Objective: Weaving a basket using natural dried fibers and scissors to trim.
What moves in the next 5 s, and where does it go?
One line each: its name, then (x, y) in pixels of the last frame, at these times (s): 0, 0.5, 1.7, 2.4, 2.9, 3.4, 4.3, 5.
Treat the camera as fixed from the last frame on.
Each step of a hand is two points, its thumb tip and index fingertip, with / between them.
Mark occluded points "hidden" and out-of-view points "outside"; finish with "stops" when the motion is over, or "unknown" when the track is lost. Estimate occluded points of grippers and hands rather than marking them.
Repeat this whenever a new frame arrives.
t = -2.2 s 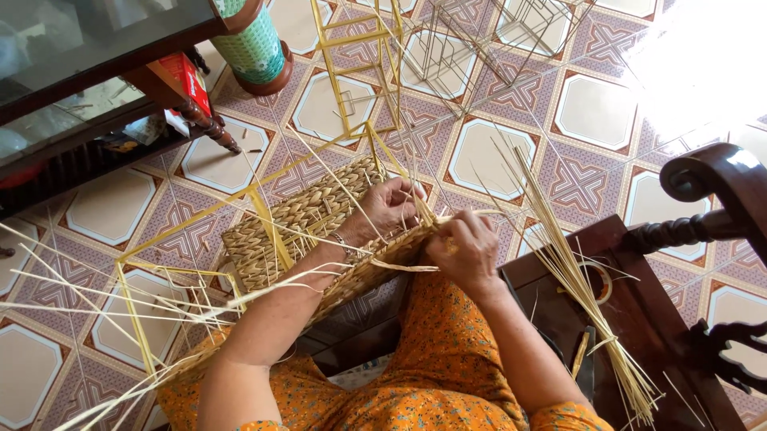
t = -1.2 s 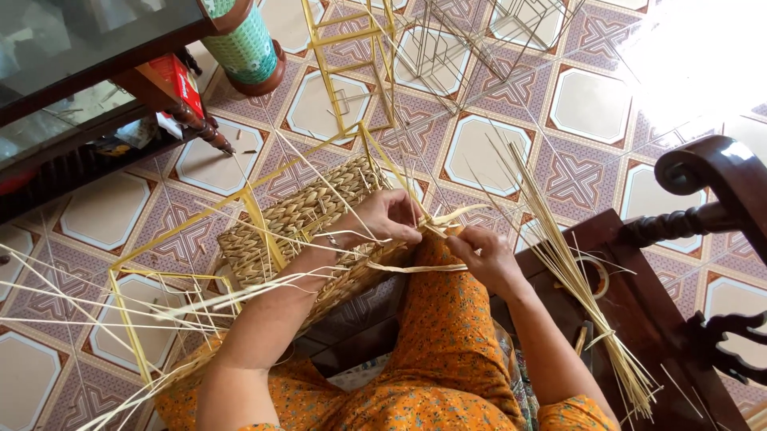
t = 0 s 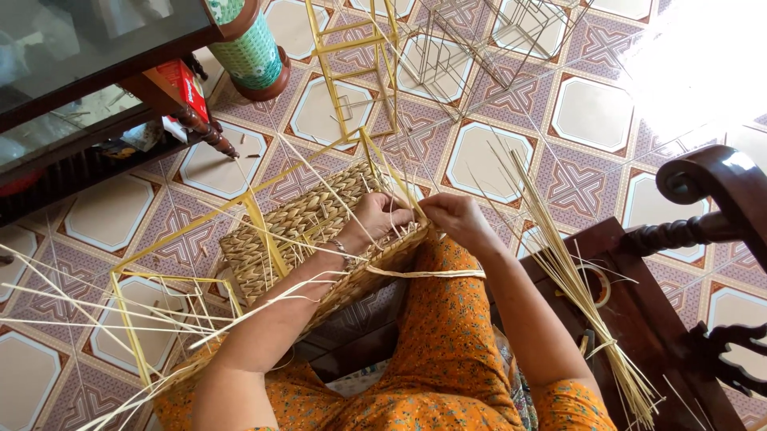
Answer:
partly woven basket on yellow frame: (291, 268) (288, 268) (301, 276) (297, 285) (297, 284) (298, 283) (290, 282) (290, 286)
large black scissors: hidden hidden hidden (512, 366) (512, 366) (523, 328) (519, 332) (363, 401)
long dried fiber strand: (425, 274) (425, 274) (402, 301) (428, 305) (434, 368) (423, 393) (373, 411) (365, 420)
left hand: (412, 215)/(409, 213) (407, 208)/(409, 208) (327, 273)/(314, 267) (320, 278)/(304, 265) (374, 257)/(383, 255) (363, 259)/(370, 256) (368, 258)/(374, 258) (362, 262)/(372, 268)
right hand: (426, 209)/(416, 206) (438, 202)/(433, 193) (440, 255)/(457, 226) (499, 317)/(497, 320) (502, 381)/(505, 378) (517, 329)/(528, 316) (550, 303)/(535, 288) (447, 310)/(449, 322)

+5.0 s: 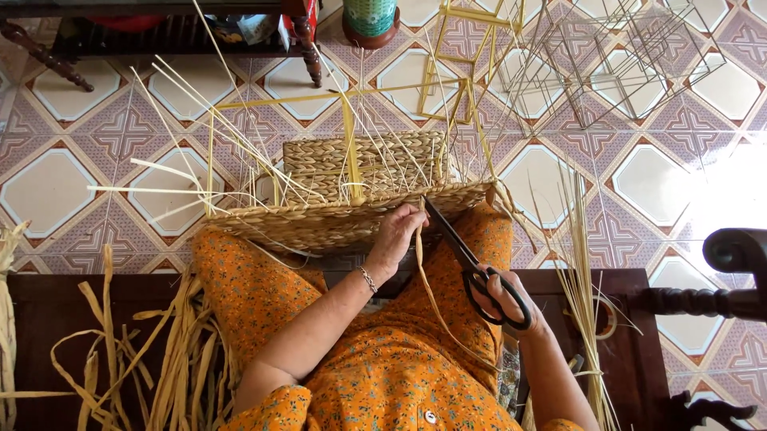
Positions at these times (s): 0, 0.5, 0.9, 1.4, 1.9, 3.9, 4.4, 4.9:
partly woven basket on yellow frame: (350, 206) (351, 206) (354, 206) (355, 207) (355, 207) (382, 186) stops
large black scissors: (472, 266) (476, 270) (476, 272) (476, 277) (471, 274) (504, 289) (285, 251) (276, 244)
left hand: (421, 214)/(425, 225) (420, 217)/(419, 232) (417, 219)/(414, 233) (417, 223)/(413, 234) (417, 222)/(413, 235) (270, 220)/(278, 222) (279, 224)/(282, 228) (276, 225)/(280, 230)
right hand: (492, 279)/(478, 297) (487, 275)/(488, 305) (485, 280)/(483, 305) (495, 293)/(478, 303) (481, 283)/(475, 302) (509, 305)/(486, 287) (363, 237)/(350, 239) (354, 232)/(348, 239)

